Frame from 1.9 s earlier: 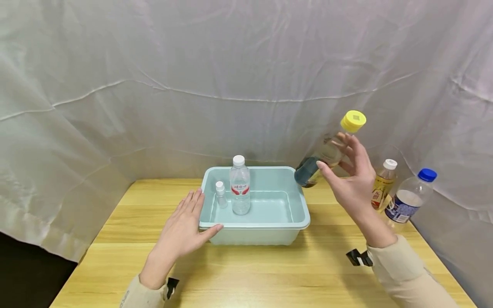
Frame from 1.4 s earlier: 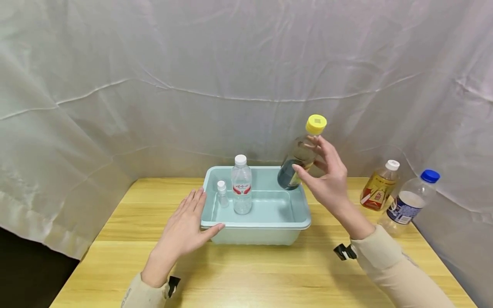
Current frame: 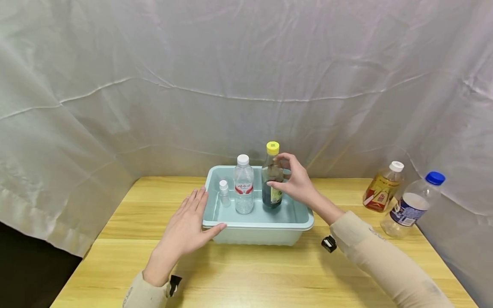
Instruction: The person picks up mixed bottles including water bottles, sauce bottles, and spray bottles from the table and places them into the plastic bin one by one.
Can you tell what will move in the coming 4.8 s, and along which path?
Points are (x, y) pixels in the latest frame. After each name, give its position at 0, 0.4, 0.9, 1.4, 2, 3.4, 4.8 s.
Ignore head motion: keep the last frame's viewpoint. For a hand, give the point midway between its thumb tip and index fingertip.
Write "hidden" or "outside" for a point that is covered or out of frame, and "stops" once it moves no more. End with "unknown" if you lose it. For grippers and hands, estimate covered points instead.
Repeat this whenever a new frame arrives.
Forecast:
right hand: (274, 170) (272, 174) (268, 174) (269, 173) (285, 168) (387, 181) (431, 192)

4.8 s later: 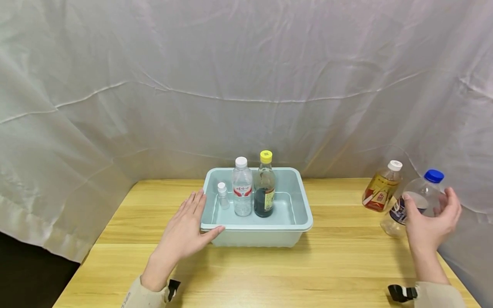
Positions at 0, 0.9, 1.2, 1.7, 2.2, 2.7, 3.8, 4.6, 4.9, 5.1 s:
blue-capped Pepsi bottle: (411, 203) (413, 204) (411, 202) (404, 191) (390, 183) (372, 172) (308, 176) (272, 184) (259, 188) (252, 190)
right hand: (429, 191) (427, 192) (425, 190) (417, 184) (406, 179) (392, 169) (327, 170) (285, 178) (271, 180) (261, 181)

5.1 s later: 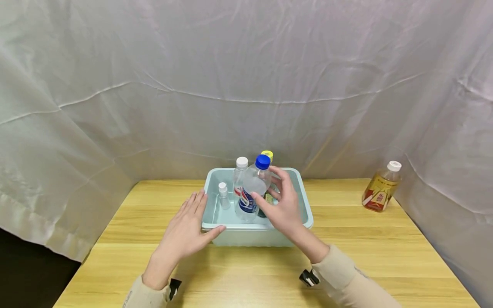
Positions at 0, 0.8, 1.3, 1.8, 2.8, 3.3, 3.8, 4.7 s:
blue-capped Pepsi bottle: (253, 189) (230, 197) (224, 204) stops
right hand: (262, 181) (233, 188) (227, 197) (226, 198) (240, 186) (266, 178) (301, 172) (360, 179)

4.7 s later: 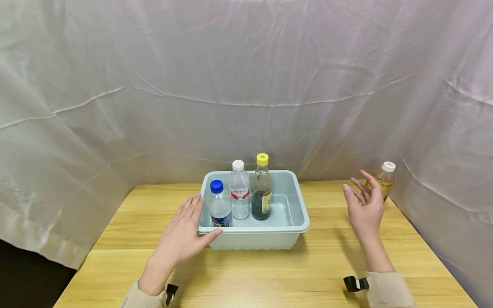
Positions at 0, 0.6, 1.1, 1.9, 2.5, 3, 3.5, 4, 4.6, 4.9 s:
white-capped bottle with yellow and red label: (381, 184) (381, 184) (381, 184) (376, 186) (376, 186) (376, 187) (373, 183) (368, 177) (348, 173) (332, 174)
right hand: (355, 179) (386, 177) (393, 172) (387, 178) (387, 178) (386, 178) (386, 174) (382, 169) (363, 165) (349, 166)

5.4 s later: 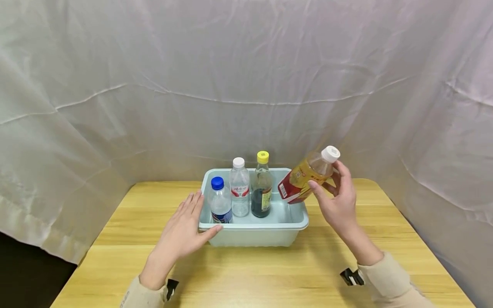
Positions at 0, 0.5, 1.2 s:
white-capped bottle with yellow and red label: (307, 177) (283, 189) (263, 199)
right hand: (321, 171) (294, 183) (269, 191)

